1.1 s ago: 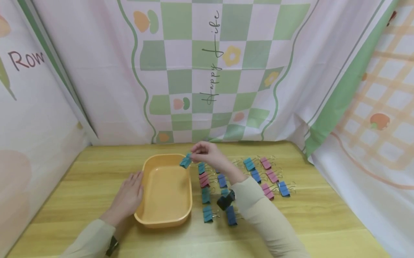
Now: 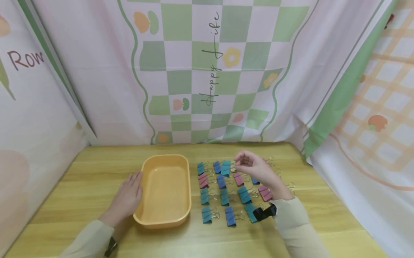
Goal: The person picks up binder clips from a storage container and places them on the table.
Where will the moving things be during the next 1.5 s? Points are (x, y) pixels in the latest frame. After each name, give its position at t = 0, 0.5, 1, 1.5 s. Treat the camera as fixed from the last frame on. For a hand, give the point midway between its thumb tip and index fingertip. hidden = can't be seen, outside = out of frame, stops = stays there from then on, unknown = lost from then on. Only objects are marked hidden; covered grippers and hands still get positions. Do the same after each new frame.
teal binder clip: (226, 168) (248, 176) (269, 196) (273, 210)
right hand: (244, 165) (270, 173) (289, 189) (288, 200)

